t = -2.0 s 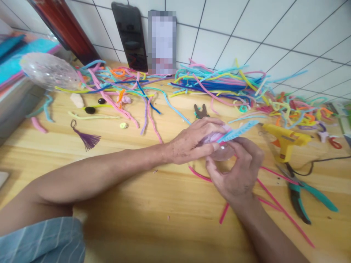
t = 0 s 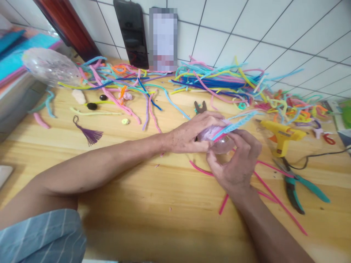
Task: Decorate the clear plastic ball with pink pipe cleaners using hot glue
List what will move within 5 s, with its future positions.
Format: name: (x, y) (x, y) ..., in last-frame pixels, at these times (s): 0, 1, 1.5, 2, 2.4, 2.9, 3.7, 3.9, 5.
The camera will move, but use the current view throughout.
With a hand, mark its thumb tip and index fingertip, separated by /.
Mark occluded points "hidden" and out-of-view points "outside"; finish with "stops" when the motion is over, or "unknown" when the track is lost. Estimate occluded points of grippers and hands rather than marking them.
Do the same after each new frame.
left hand: (212, 150)/(229, 128) (212, 151)/(230, 128) (213, 150)/(230, 128) (213, 151)/(232, 128) (213, 150)/(232, 128) (215, 151)/(231, 128) (216, 152)/(230, 127) (217, 150)/(229, 125) (220, 149)/(226, 120)

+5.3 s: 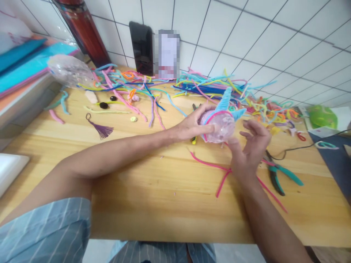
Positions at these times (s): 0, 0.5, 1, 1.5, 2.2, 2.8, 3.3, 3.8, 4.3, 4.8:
clear plastic ball with blue ears and pink trim: (218, 126) (218, 117) (214, 115) (212, 117) (222, 132) (221, 136) (222, 135) (223, 133) (220, 135) (219, 135)
left hand: (220, 131)/(218, 111) (214, 101)/(220, 108) (202, 101)/(219, 112) (204, 99)/(216, 112) (214, 132)/(223, 117) (215, 147)/(223, 118) (216, 146)/(220, 119) (219, 141)/(219, 115) (222, 113)/(214, 111) (222, 120)/(209, 121)
right hand: (226, 137)/(246, 123) (238, 130)/(225, 127) (224, 143)/(229, 127) (228, 145)/(229, 132) (240, 130)/(236, 138) (240, 129)/(253, 124) (241, 129)/(240, 125) (234, 142)/(224, 124) (213, 145)/(224, 123) (213, 143)/(222, 125)

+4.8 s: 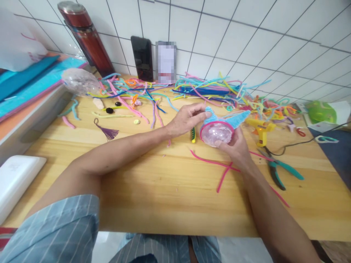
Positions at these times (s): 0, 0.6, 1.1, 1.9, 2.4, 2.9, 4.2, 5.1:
clear plastic ball with blue ears and pink trim: (217, 133) (216, 134) (210, 137) (233, 125) (225, 120) (215, 124) (210, 125) (210, 123)
left hand: (217, 118)/(207, 120) (215, 111)/(214, 106) (222, 115)/(224, 109) (219, 87)/(213, 83) (197, 139)/(195, 128) (193, 140)/(196, 125) (207, 137)/(202, 118) (207, 134)/(204, 119)
right hand: (211, 140)/(220, 124) (208, 142)/(219, 123) (202, 146)/(214, 129) (231, 130)/(238, 114) (224, 124)/(228, 113) (214, 129)/(217, 116) (211, 134)/(216, 120) (214, 130)/(216, 119)

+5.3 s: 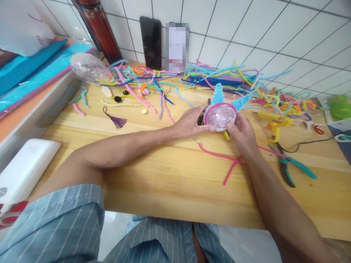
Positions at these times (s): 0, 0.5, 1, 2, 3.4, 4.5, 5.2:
curved hot pink pipe cleaner: (231, 159) (231, 159) (231, 159) (231, 159) (231, 159) (241, 140) (228, 134)
left hand: (218, 129)/(214, 109) (216, 131)/(211, 110) (215, 132)/(210, 112) (215, 130)/(212, 109) (207, 107)/(206, 103) (223, 122)/(217, 122) (221, 132)/(210, 133)
right hand: (224, 123)/(225, 111) (223, 124)/(224, 111) (242, 120)/(240, 112) unknown

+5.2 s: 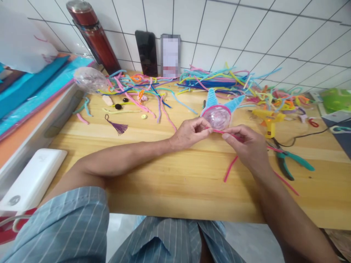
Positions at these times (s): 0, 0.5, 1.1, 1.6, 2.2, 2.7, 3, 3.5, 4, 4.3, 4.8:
curved hot pink pipe cleaner: (224, 133) (227, 127) (227, 126) stops
left hand: (217, 132)/(207, 133) (207, 120)/(203, 123) (204, 121)/(202, 124) (201, 120)/(199, 124) (202, 119)/(198, 121) (202, 119)/(205, 111) stops
right hand: (222, 134)/(222, 134) (228, 128)/(230, 128) (228, 125)/(231, 127) (226, 125)/(229, 127) (225, 125)/(229, 126) (225, 125)/(229, 126) (224, 124)/(229, 125) (223, 124)/(231, 120) (223, 124)/(230, 123) stops

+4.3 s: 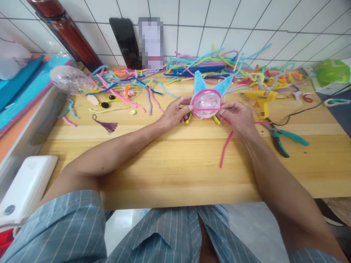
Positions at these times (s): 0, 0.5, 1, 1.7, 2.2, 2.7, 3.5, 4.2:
curved hot pink pipe cleaner: (218, 109) (218, 109) (218, 108) (213, 115) (209, 117) (213, 121) (217, 125) (221, 127)
left hand: (193, 107)/(194, 99) (193, 107)/(194, 98) (196, 108)/(195, 100) (196, 107)/(197, 101) (197, 106)/(198, 100) (202, 105)/(201, 99) (204, 109)/(202, 98) (206, 108)/(202, 98)
right hand: (214, 110)/(221, 109) (214, 110)/(221, 109) (213, 111)/(221, 107) (211, 110)/(222, 99) (204, 114)/(225, 98) (206, 112)/(224, 98) (210, 114)/(212, 108) (207, 125)/(208, 123)

